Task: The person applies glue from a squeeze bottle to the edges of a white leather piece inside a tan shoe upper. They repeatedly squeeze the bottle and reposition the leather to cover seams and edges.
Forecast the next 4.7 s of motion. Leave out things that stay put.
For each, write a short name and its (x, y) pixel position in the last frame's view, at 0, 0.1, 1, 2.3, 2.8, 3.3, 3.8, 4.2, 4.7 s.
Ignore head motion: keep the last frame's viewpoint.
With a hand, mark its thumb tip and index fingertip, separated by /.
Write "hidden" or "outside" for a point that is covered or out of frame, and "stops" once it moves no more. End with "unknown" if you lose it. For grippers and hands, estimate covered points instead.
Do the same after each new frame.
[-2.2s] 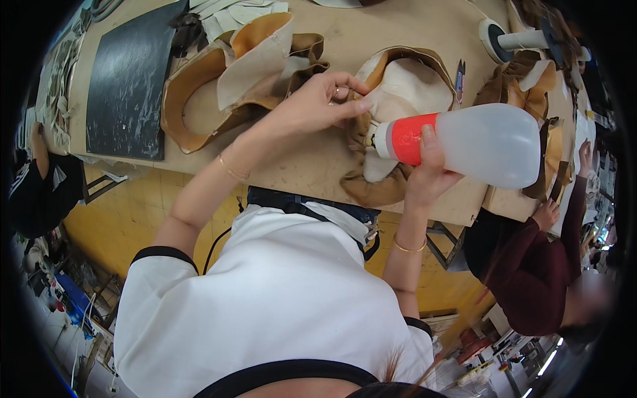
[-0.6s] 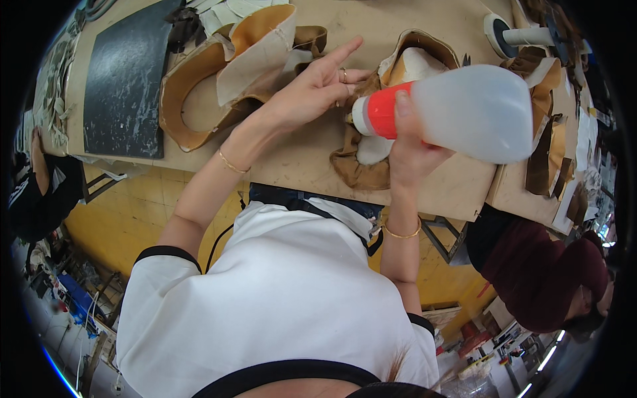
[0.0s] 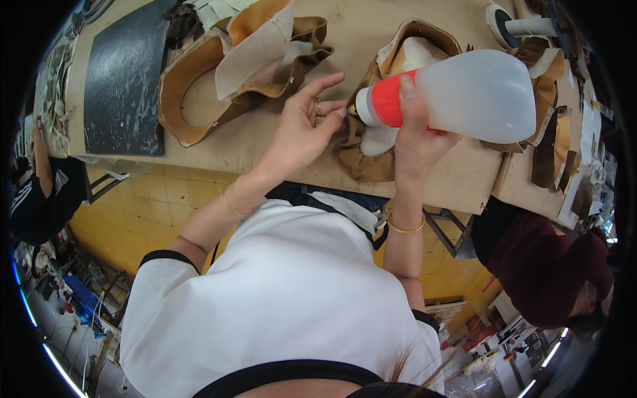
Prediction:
translucent glue bottle with red band: (450, 98) (450, 102) (455, 138) (444, 158) (518, 188) (517, 157) (523, 160) stops
tan shoe upper with white leather piece: (398, 99) (398, 101) (403, 97) (403, 101) (413, 106) (401, 102) (415, 117) (413, 118) (408, 111)
left hand: (344, 114)/(342, 78) (339, 110)/(343, 75) (346, 132)/(344, 134) (345, 120)/(344, 128) (341, 134)/(337, 135) (390, 63)/(391, 43) (384, 99)/(387, 92) (402, 85)/(380, 90) (430, 91)/(418, 63)
right hand: (399, 84)/(424, 75) (397, 87)/(424, 78) (408, 121)/(440, 114) (383, 146)/(406, 139) (505, 182)/(509, 165) (525, 157)/(515, 137) (534, 162)/(523, 141) (519, 149)/(518, 135) (520, 151)/(523, 143)

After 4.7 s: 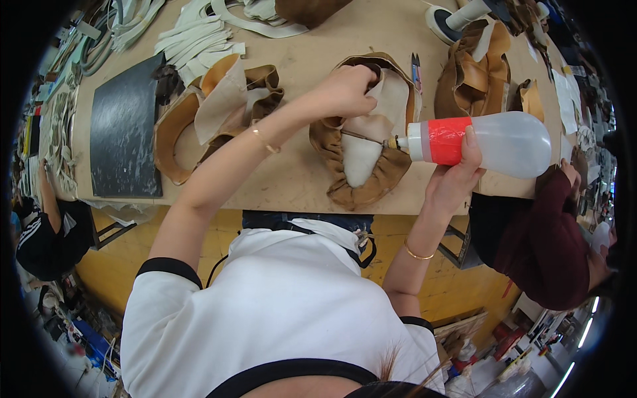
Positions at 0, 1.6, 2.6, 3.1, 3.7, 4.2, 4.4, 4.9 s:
translucent glue bottle with red band: (478, 142) (418, 137) (446, 146) (435, 130) (413, 120) (408, 144) (449, 152) (446, 138)
tan shoe upper with white leather piece: (366, 130) (361, 149) (373, 138) (373, 140) (367, 140) (365, 140) (374, 135) (372, 133)
left hand: (380, 106)/(368, 85) (374, 90)/(383, 102) (381, 78)/(388, 91) (379, 75)/(389, 88) (375, 74)/(385, 89) (375, 75)/(386, 88) (377, 77)/(389, 92) (380, 81)/(388, 96)
right hand: (469, 131)/(477, 125) (369, 136)/(396, 124) (404, 139)/(433, 131) (397, 146)/(410, 137) (369, 131)/(388, 116) (372, 162)/(385, 150) (410, 144)/(425, 138) (396, 116)/(418, 113)

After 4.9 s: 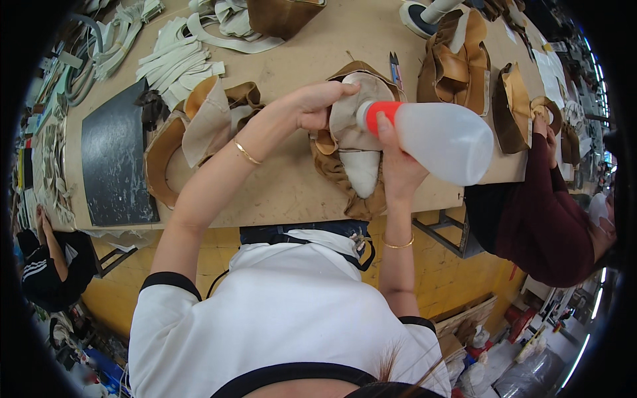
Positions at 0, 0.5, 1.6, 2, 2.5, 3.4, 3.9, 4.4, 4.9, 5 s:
translucent glue bottle with red band: (430, 135) (419, 146) (447, 145) (468, 160) (493, 181) (456, 145) (457, 141) (447, 143) (459, 151) (468, 159)
left hand: (360, 85)/(370, 98) (357, 84)/(366, 99) (360, 88)/(369, 102) (366, 95)/(388, 89) (386, 112)/(381, 100) (381, 84)/(381, 99) (377, 84)/(378, 96) (375, 83)/(377, 95) stops
right hand: (377, 120)/(400, 113) (364, 133)/(390, 123) (392, 120)/(420, 115) (433, 141)/(460, 135) (492, 188)/(487, 151) (417, 118)/(437, 118) (416, 126)/(442, 121) (404, 134)/(432, 123) (422, 139)/(444, 134) (434, 141)/(456, 137)

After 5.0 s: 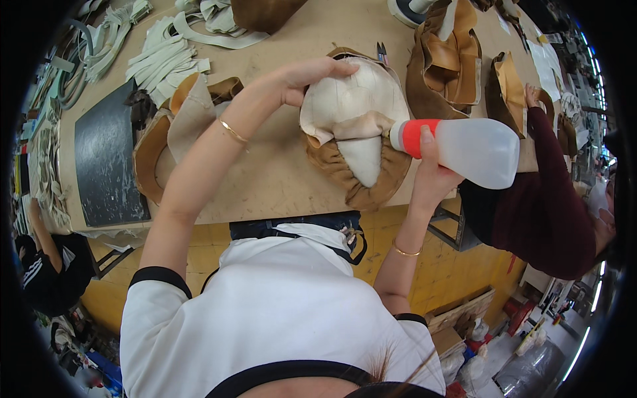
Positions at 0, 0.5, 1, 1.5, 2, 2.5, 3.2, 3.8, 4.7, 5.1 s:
translucent glue bottle with red band: (459, 147) (481, 181) (448, 142) (459, 149) (476, 160) (465, 137) (473, 125) (463, 130) (462, 115) (467, 116)
left hand: (358, 69)/(361, 84) (361, 72)/(364, 88) (368, 75)/(371, 92) (376, 80)/(380, 99) (347, 94)/(357, 94) (360, 101)/(364, 76) (374, 100)/(388, 93) (360, 108)/(388, 83) (344, 106)/(363, 81) (345, 107)/(370, 82)
right hand: (422, 129)/(446, 126) (457, 153)/(472, 154) (413, 127)/(440, 124) (430, 122)/(450, 122) (464, 136)/(474, 136) (432, 112)/(463, 110) (444, 97)/(459, 95) (425, 99)/(444, 97) (425, 89)/(437, 85) (427, 87)/(441, 85)

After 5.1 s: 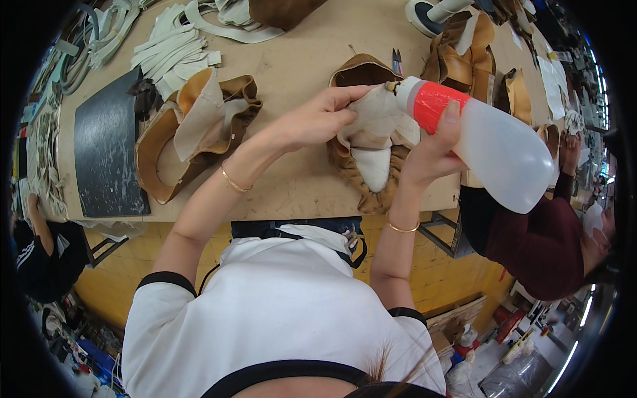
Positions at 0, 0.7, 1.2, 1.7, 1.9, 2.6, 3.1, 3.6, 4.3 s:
translucent glue bottle with red band: (480, 136) (488, 145) (471, 139) (472, 151) (443, 142) (436, 143) (422, 141) (429, 139) (446, 152)
left hand: (360, 115)/(386, 91) (357, 111)/(375, 96) (367, 115)/(384, 98) (335, 137)/(346, 105) (336, 129)/(351, 101) (339, 130)/(356, 103) (331, 121)/(349, 93) (342, 115)/(360, 87) (326, 143)/(324, 126)
right hand: (444, 104)/(457, 102) (448, 113)/(463, 111) (415, 105)/(438, 101) (429, 122)/(449, 119) (387, 119)/(415, 110) (379, 117)/(406, 105) (367, 127)/(397, 113) (382, 126)/(407, 118) (421, 141)/(440, 131)

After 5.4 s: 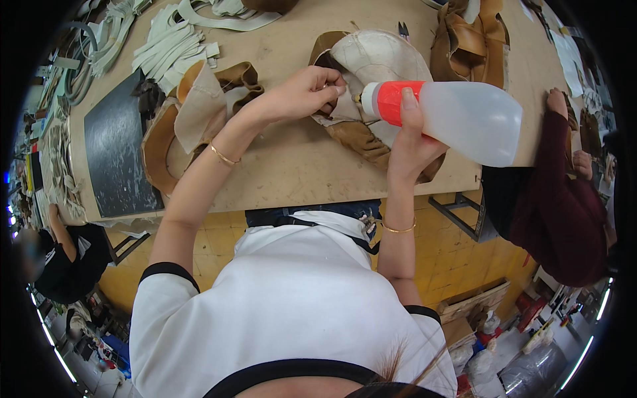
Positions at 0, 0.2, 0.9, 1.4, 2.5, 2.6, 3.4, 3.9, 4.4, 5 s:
translucent glue bottle with red band: (446, 114) (436, 110) (422, 106) (431, 110) (436, 123) (438, 124) (510, 166) (506, 152) (490, 145) (480, 160)
tan shoe upper with white leather piece: (376, 104) (374, 103) (375, 105) (375, 104) (364, 122) (363, 122) (355, 118) (353, 123) stops
left hand: (346, 88)/(342, 98) (346, 88)/(344, 99) (349, 90)/(344, 100) (347, 89)/(343, 97) (329, 102)/(322, 109) (328, 103)/(321, 110) (333, 89)/(326, 42) (373, 95)/(367, 75) (361, 106)/(370, 90) (363, 101)/(376, 60)
right hand: (403, 91)/(423, 92) (389, 87)/(410, 88) (373, 97)/(398, 90) (382, 105)/(411, 97) (386, 100)/(414, 97) (389, 99)/(416, 97) (517, 161)/(507, 143) (499, 137)/(495, 121) (443, 112)/(476, 108) (427, 131)/(475, 113)

